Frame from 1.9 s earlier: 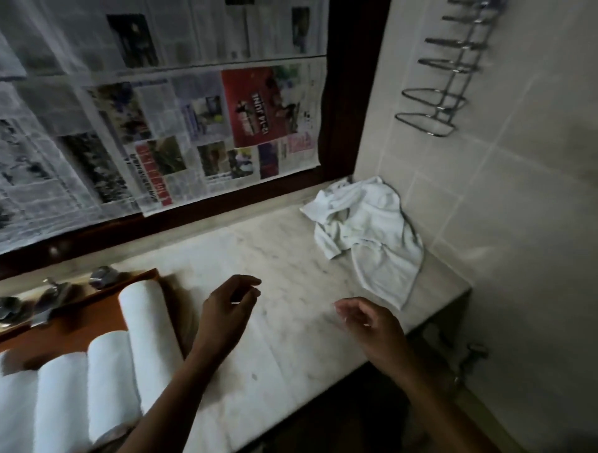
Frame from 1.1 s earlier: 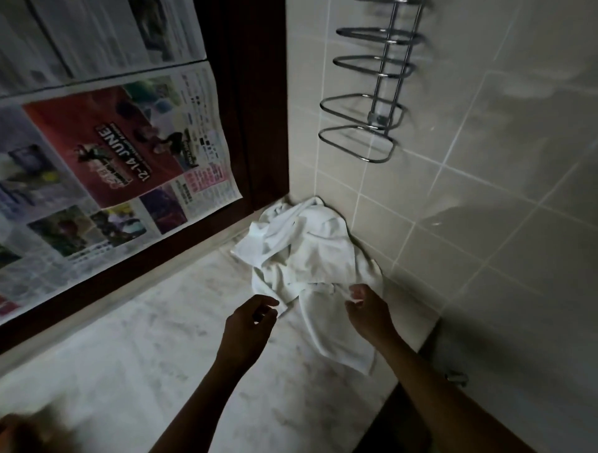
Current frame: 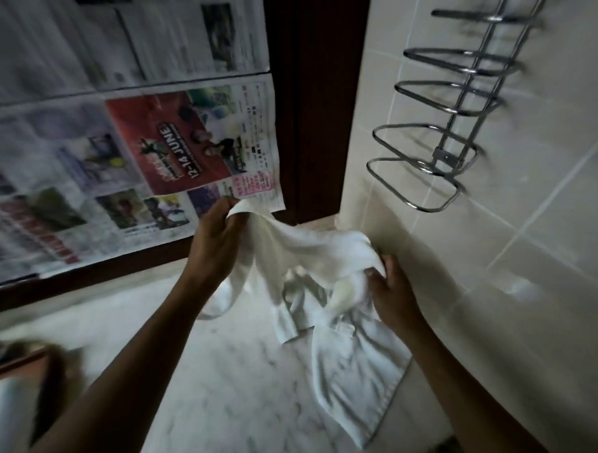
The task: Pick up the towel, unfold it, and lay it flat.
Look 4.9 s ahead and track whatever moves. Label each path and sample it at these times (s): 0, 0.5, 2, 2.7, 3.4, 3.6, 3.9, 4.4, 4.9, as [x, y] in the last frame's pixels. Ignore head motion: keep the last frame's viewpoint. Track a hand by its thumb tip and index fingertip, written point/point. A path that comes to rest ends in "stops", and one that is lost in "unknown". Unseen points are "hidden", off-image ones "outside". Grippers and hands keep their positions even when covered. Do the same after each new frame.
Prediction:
white hand towel with small label: [294, 250] outside outside outside outside outside outside [179, 378] [188, 352]
left hand: [240, 207]/[245, 218] outside outside outside outside outside [29, 402]/[10, 431] [72, 298]/[71, 310] [104, 301]/[94, 298]
right hand: [369, 266]/[372, 260] outside outside outside outside [228, 424]/[252, 420] [235, 326]/[252, 349] [218, 259]/[236, 268] [220, 264]/[234, 256]

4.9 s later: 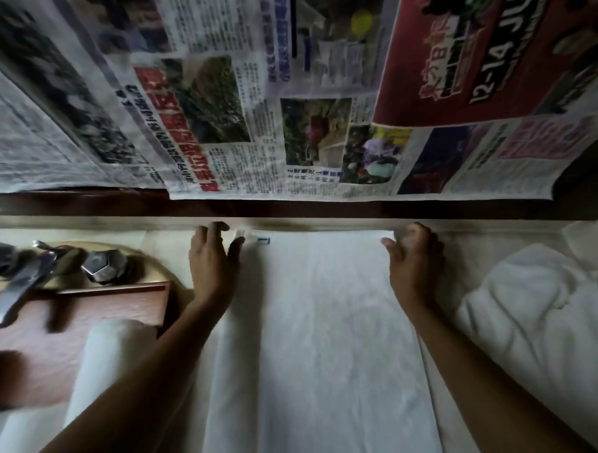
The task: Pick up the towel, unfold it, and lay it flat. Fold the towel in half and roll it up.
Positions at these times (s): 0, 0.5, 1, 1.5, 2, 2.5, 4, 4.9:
white hand towel with small label: [322, 346] [317, 357] [317, 390] [318, 438] outside outside outside outside
left hand: [238, 241]/[227, 233] [253, 269]/[247, 241] [258, 348]/[249, 309] [252, 449]/[248, 400] outside outside outside outside
right hand: [386, 241]/[406, 236] [360, 262]/[368, 239] [375, 344]/[382, 314] [377, 421]/[382, 379] outside outside [393, 299]/[405, 279] [372, 284]/[368, 277]

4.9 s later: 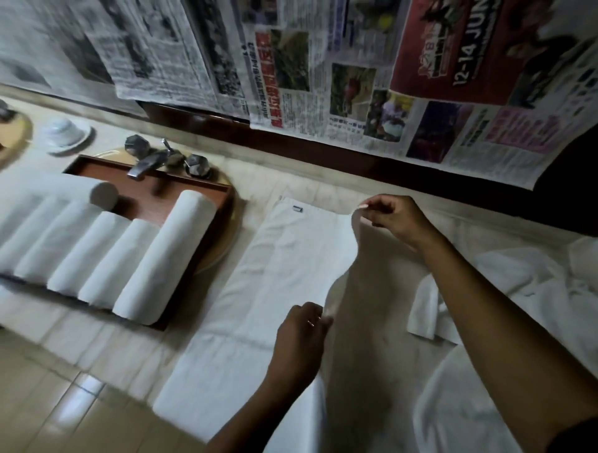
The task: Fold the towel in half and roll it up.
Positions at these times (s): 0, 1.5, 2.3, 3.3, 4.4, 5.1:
white hand towel with small label: [271, 318] [257, 283] [256, 293] [242, 302] [247, 312] [247, 310]
left hand: [328, 315]/[327, 326] [224, 275]/[215, 279] [220, 285]/[210, 296] [193, 320]/[182, 329] [159, 394]/[169, 388] [163, 371]/[150, 381]
right hand: [363, 215]/[362, 209] [276, 198]/[283, 193] [288, 230]/[281, 214] [261, 265]/[259, 241] [231, 322]/[226, 296] [201, 357]/[192, 331]

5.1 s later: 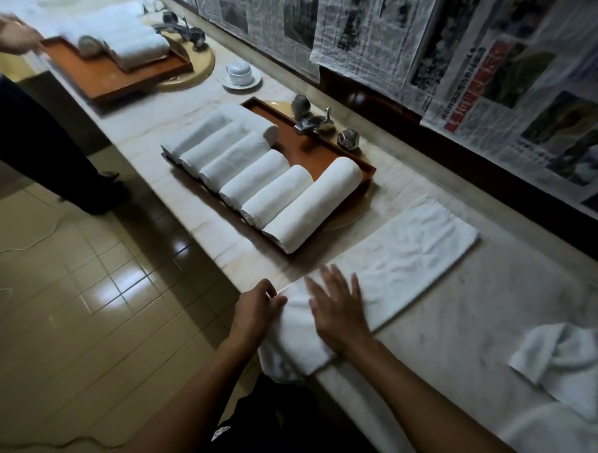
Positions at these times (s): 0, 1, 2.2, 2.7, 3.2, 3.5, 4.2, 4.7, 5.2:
white hand towel with small label: [369, 280] [350, 292] [367, 290] [386, 269] [384, 273] [390, 273] [391, 275] [392, 278] [396, 276]
left hand: [285, 297]/[274, 299] [193, 352]/[202, 349] [368, 291]/[378, 268] [380, 296]/[393, 272] [379, 294]/[393, 272] [368, 320]/[384, 293] [370, 322]/[387, 294] [367, 339]/[385, 309] [365, 337]/[383, 308]
right hand: [315, 300]/[312, 277] [311, 309]/[307, 283] [399, 251]/[406, 232] [427, 219]/[437, 206] [394, 246]/[401, 229] [418, 223]/[423, 206] [420, 226]/[424, 211] [410, 237]/[417, 218] [409, 230]/[414, 212]

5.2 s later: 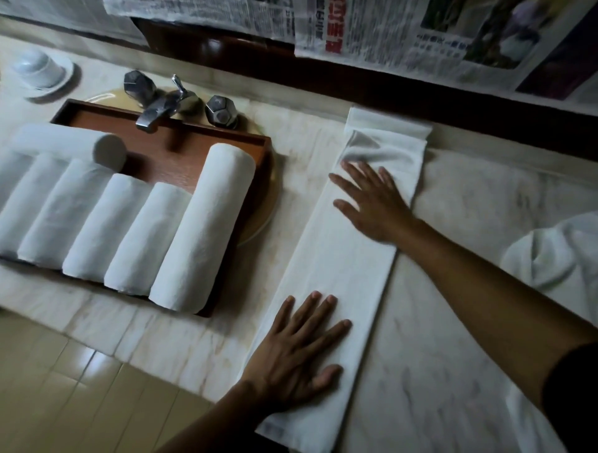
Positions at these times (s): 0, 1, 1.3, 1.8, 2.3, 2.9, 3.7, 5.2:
white hand towel with small label: [344, 266] [337, 264] [338, 264] [336, 287] [334, 300] [333, 312] [335, 307] [337, 308]
left hand: [335, 362]/[342, 317] [311, 365]/[326, 326] [308, 360]/[324, 325] [279, 373]/[294, 333] [233, 421]/[268, 413] [233, 418]/[255, 412] [252, 393]/[261, 387] [259, 393]/[261, 388]
right hand: [338, 200]/[336, 174] [345, 288]/[354, 258] [344, 340]/[370, 309] [351, 406]/[374, 369] [333, 448]/[326, 422] outside/[331, 449] [340, 438]/[331, 426] [351, 433]/[330, 417]

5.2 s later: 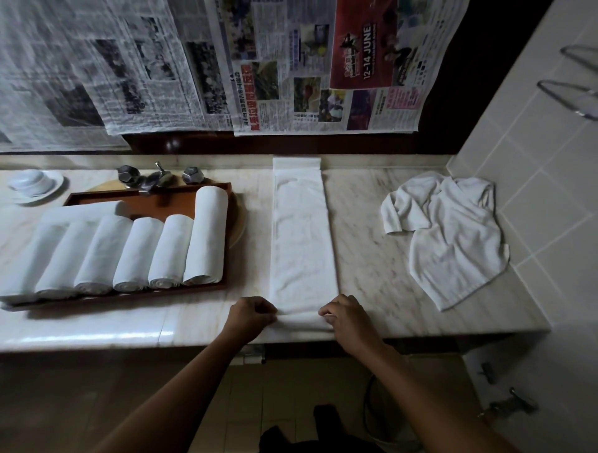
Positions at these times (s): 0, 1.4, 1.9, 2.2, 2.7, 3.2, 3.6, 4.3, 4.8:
left hand: [274, 318]/[275, 313] [274, 315]/[274, 310] [274, 305]/[272, 301] [283, 332]/[290, 304] [274, 328]/[283, 309] [279, 316]/[281, 310] [279, 306]/[272, 300] [271, 344]/[285, 303] [282, 328]/[286, 313]
right hand: [338, 319]/[322, 316] [335, 312]/[329, 308] [332, 340]/[311, 307] [330, 338]/[310, 302] [347, 332]/[322, 310] [334, 320]/[324, 312] [331, 337]/[316, 306] [333, 331]/[312, 299] [328, 331]/[323, 316]

